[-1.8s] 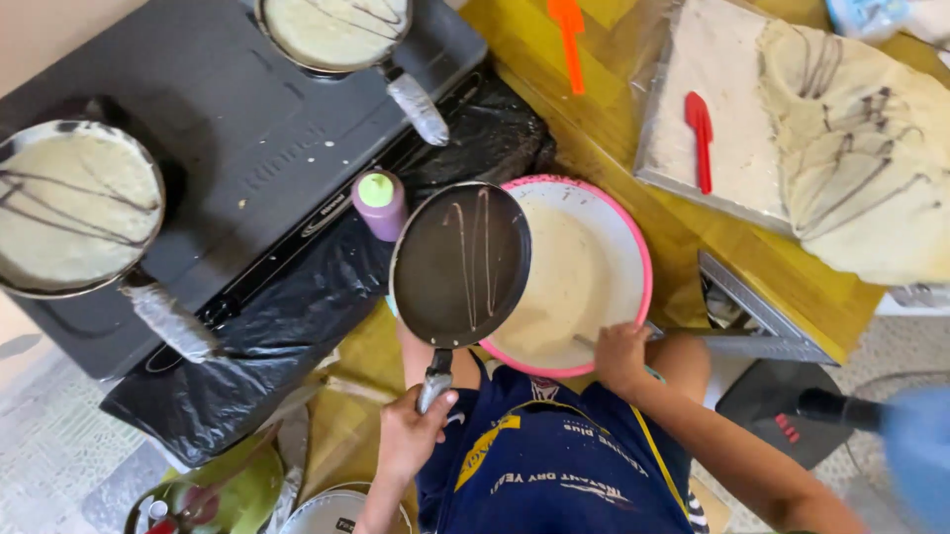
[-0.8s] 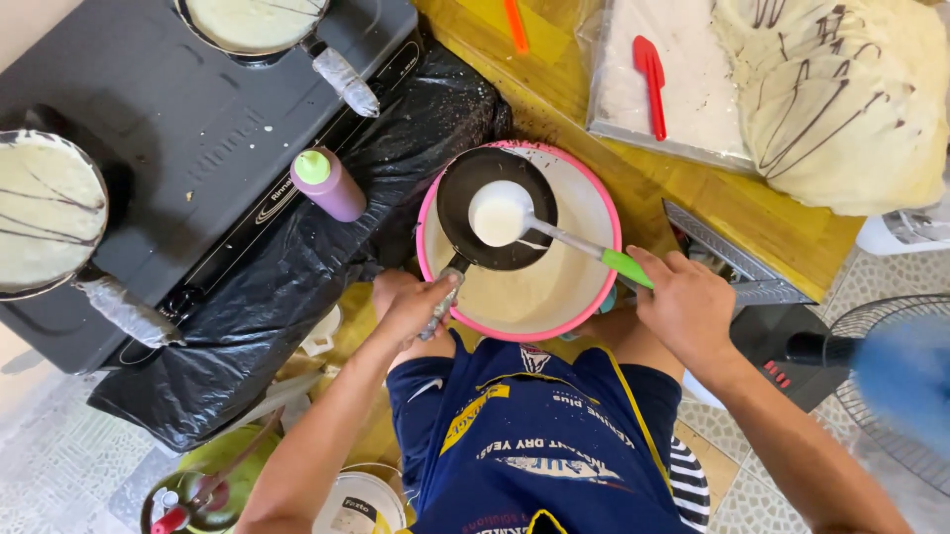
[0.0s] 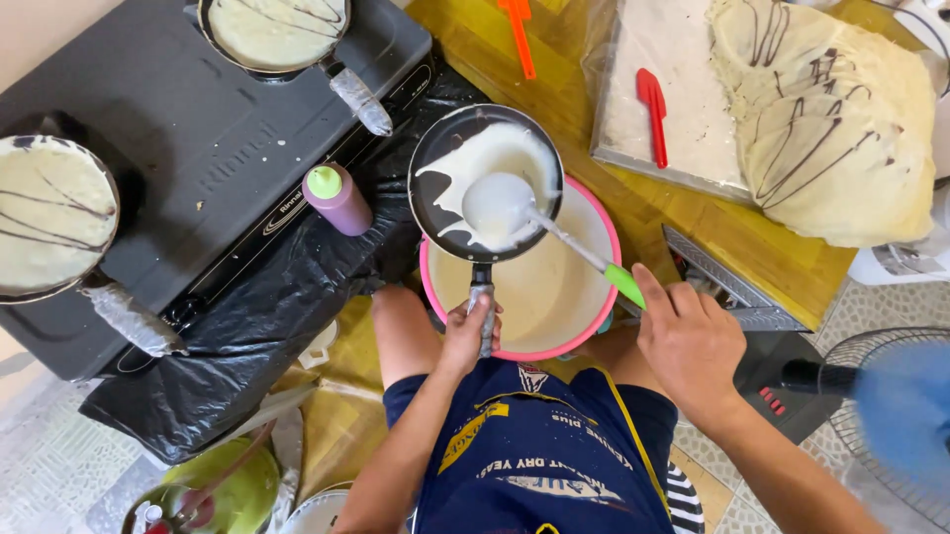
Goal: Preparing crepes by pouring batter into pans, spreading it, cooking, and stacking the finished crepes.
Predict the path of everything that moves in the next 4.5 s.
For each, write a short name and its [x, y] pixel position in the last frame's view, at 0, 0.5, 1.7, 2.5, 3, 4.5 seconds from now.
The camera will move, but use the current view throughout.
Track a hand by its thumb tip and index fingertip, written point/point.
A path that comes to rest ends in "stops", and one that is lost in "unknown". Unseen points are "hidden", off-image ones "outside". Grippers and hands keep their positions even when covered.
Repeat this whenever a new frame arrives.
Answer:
small black frying pan with wrapped handle: [485, 182] [555, 248] [506, 232] [498, 223] [424, 97] [272, 30]
small black frying pan with wrapped handle: [276, 24] [276, 24] [276, 24] [276, 24] outside outside
ladle with green handle: [564, 239] [580, 248] [616, 261] [574, 333] [586, 340] [586, 340]
left hand: [486, 296]/[500, 312] [517, 299]/[505, 324] [460, 320]/[440, 321] [453, 313]/[436, 316] [430, 208]/[436, 228] [404, 225]/[459, 227]
right hand: [658, 298]/[637, 270] [644, 308]/[648, 277] [656, 315]/[660, 291] [576, 287]/[576, 271] [328, 60]/[318, 73] [836, 98]/[859, 51]

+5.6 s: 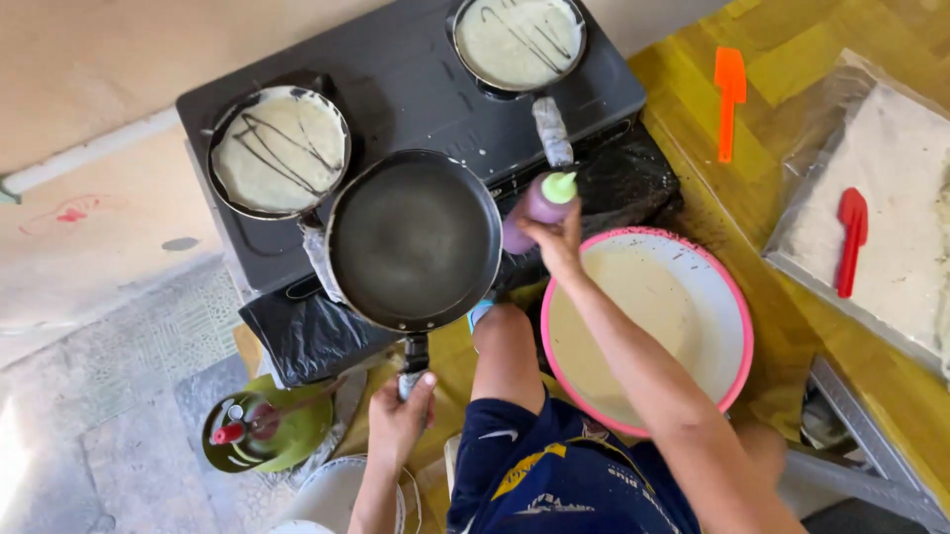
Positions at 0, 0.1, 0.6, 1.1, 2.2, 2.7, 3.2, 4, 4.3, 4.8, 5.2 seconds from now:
small black frying pan with wrapped handle: [414, 240] [463, 253] [721, 379] [697, 327] [641, 318] [655, 297] [642, 254] [720, 320] [737, 323] [712, 311] [706, 325]
ladle with green handle: [684, 431] [684, 431] [684, 431] [684, 431] [706, 389] [755, 379] [766, 303] [768, 329] [800, 342] [801, 339] [697, 399]
purple squeeze bottle with green cap: [540, 212] [600, 232] [783, 390] [821, 400] [526, 208] stops
left hand: [431, 379]/[425, 412] [462, 379]/[455, 407] [639, 432]/[613, 444] [616, 402]/[598, 419] [572, 378]/[538, 384] [588, 341]/[562, 354] [590, 317]/[579, 342] [659, 354]/[637, 376] [641, 380]/[621, 391] [626, 378]/[602, 382] [584, 354]/[565, 353]
right hand: [521, 225]/[557, 192] [587, 242]/[618, 208] [763, 429]/[799, 399] [776, 398]/[821, 374] [749, 422]/[746, 424] [818, 449]/[819, 419] [820, 385]/[829, 351] [803, 415]/[816, 385] [824, 429]/[842, 401] [826, 425]/[845, 406] [734, 444]/[732, 428]

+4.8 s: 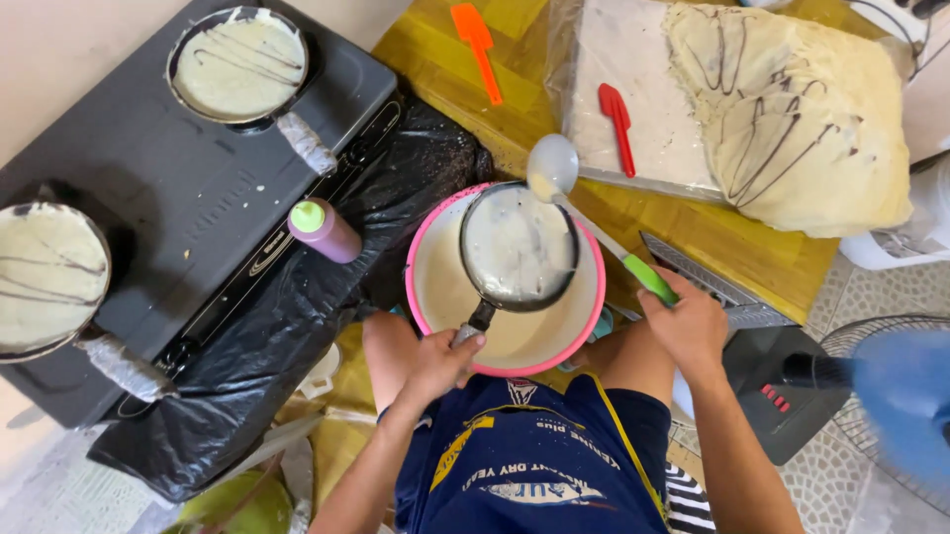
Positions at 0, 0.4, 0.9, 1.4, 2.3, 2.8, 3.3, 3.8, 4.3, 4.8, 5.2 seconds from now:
small black frying pan with wrapped handle: [518, 246] [506, 262] [498, 270] [451, 258] [45, 267] [46, 270] [48, 274] stops
small black frying pan with wrapped handle: [42, 280] [42, 280] [42, 280] [42, 280] [486, 104] [771, 25] outside [301, 199] [266, 312] [578, 306] [563, 279]
ladle with green handle: [601, 234] [561, 322] [550, 350] [561, 353] [582, 360] stops
purple squeeze bottle with green cap: [324, 231] [324, 231] [324, 231] [324, 231] [324, 231] [324, 231] [324, 231] [364, 230] [407, 228] [655, 347] [682, 326]
left hand: [482, 337]/[470, 349] [429, 335]/[413, 342] [424, 350]/[431, 353] [396, 326]/[387, 333] [126, 337]/[164, 341] unknown
right hand: [642, 296]/[653, 273] [596, 346]/[596, 333] [549, 363]/[573, 356] [202, 357]/[208, 343] [591, 214]/[576, 230] [772, 146]/[810, 102] [782, 97]/[812, 53] [426, 312]/[424, 344] [404, 226]/[421, 180] [623, 373]/[639, 331] [635, 327]/[671, 290]

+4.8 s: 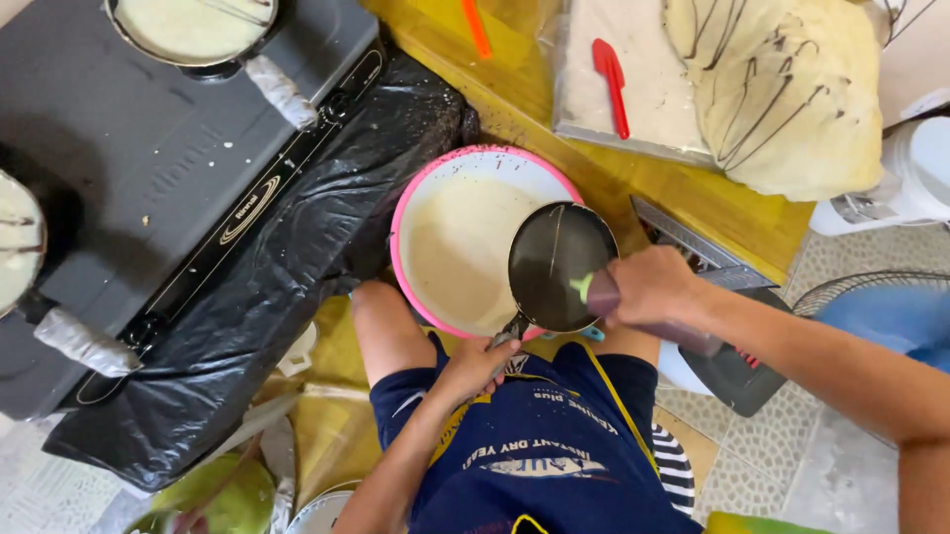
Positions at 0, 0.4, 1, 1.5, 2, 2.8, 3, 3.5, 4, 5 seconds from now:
small black frying pan with wrapped handle: [563, 267] [548, 239] [107, 335] [433, 243] [456, 219] [439, 204] [432, 172] [509, 236] [527, 202] [501, 249]
ladle with green handle: [588, 334] [588, 334] [588, 334] [544, 286] [567, 263] [520, 187] [528, 221] [564, 226] [613, 206] [559, 302]
purple squeeze bottle with green cap: [638, 304] [666, 281] [289, 199] stops
left hand: [516, 341]/[506, 366] [504, 331]/[499, 355] [289, 441]/[303, 446] [411, 338]/[399, 364] [415, 299]/[386, 305] [423, 304]/[445, 327] [454, 292]/[467, 309] [479, 283]/[466, 307] [485, 311]/[478, 327] [413, 317]/[408, 312]
right hand: [608, 331]/[622, 290] [622, 284]/[655, 248] [276, 233]/[298, 166] [578, 290]/[577, 293] [632, 286]/[628, 266] [599, 237]/[587, 213] [619, 273]/[605, 247] [612, 274]/[617, 247] [666, 278]/[675, 246] [586, 318]/[582, 320]

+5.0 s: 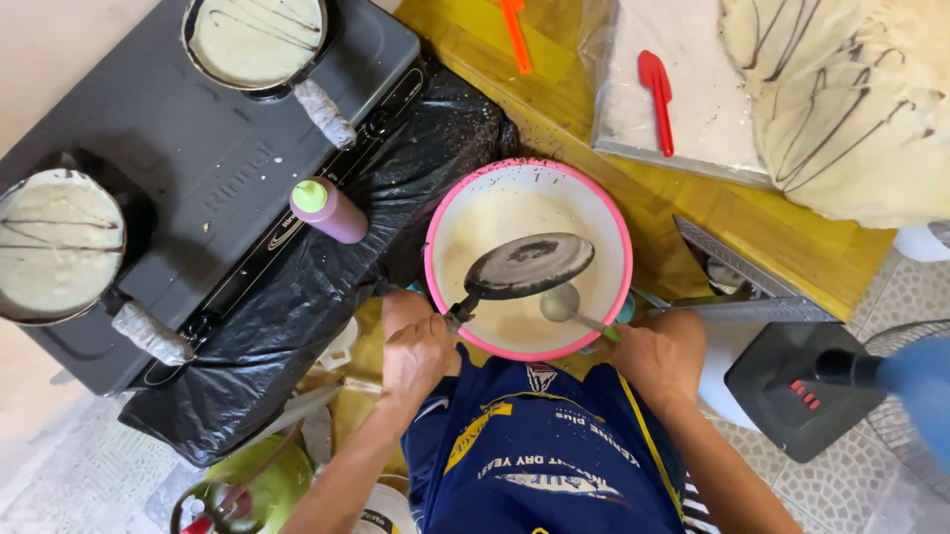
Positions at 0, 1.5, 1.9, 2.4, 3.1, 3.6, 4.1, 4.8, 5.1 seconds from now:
small black frying pan with wrapped handle: [255, 33] [652, 39] outside outside outside outside outside outside outside
small black frying pan with wrapped handle: [530, 266] [251, 30] [254, 39] stops
thin crepe with chocolate zigzag: [255, 34] [650, 41] hidden hidden [833, 22] [833, 22] [797, 64] [845, 17] [795, 26]
left hand: [439, 327]/[435, 321] [305, 109]/[333, 118] [348, 182]/[422, 179] [429, 245]/[466, 249] [514, 275]/[534, 283] [806, 80]/[769, 83] [802, 21]/outside outside outside
right hand: [616, 341]/[612, 342] [727, 171]/[685, 163] [841, 124]/[876, 82] [867, 87]/[885, 52] [872, 105]/[909, 83] [810, 50]/[744, 73] [815, 10]/[822, 2] outside outside

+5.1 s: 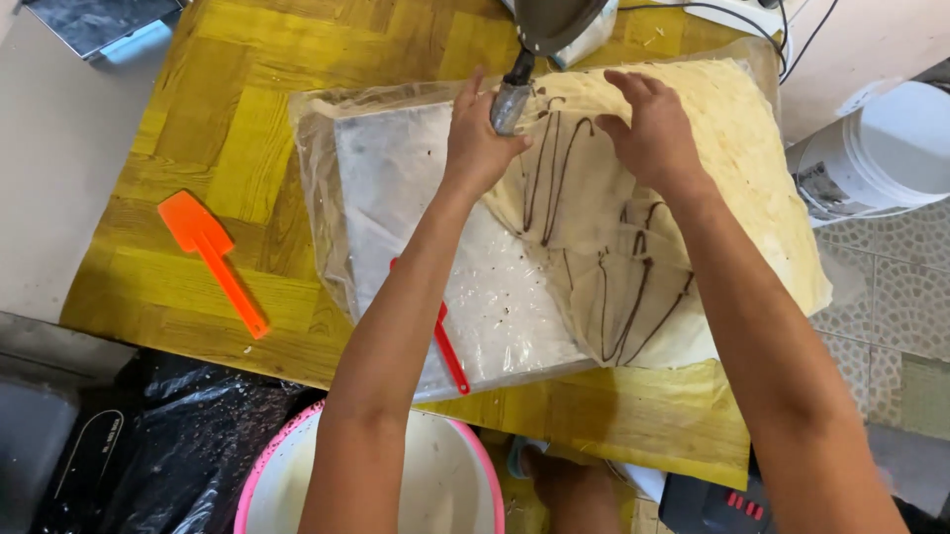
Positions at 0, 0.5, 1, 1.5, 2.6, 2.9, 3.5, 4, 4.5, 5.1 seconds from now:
small black frying pan with wrapped handle: [561, 18] [291, 280] outside outside outside outside outside outside outside outside
left hand: [534, 136]/[515, 108] [352, 504]/[363, 498] outside outside outside outside outside outside outside outside
right hand: [599, 117]/[610, 69] [544, 319]/[544, 296] outside outside outside outside outside outside outside outside

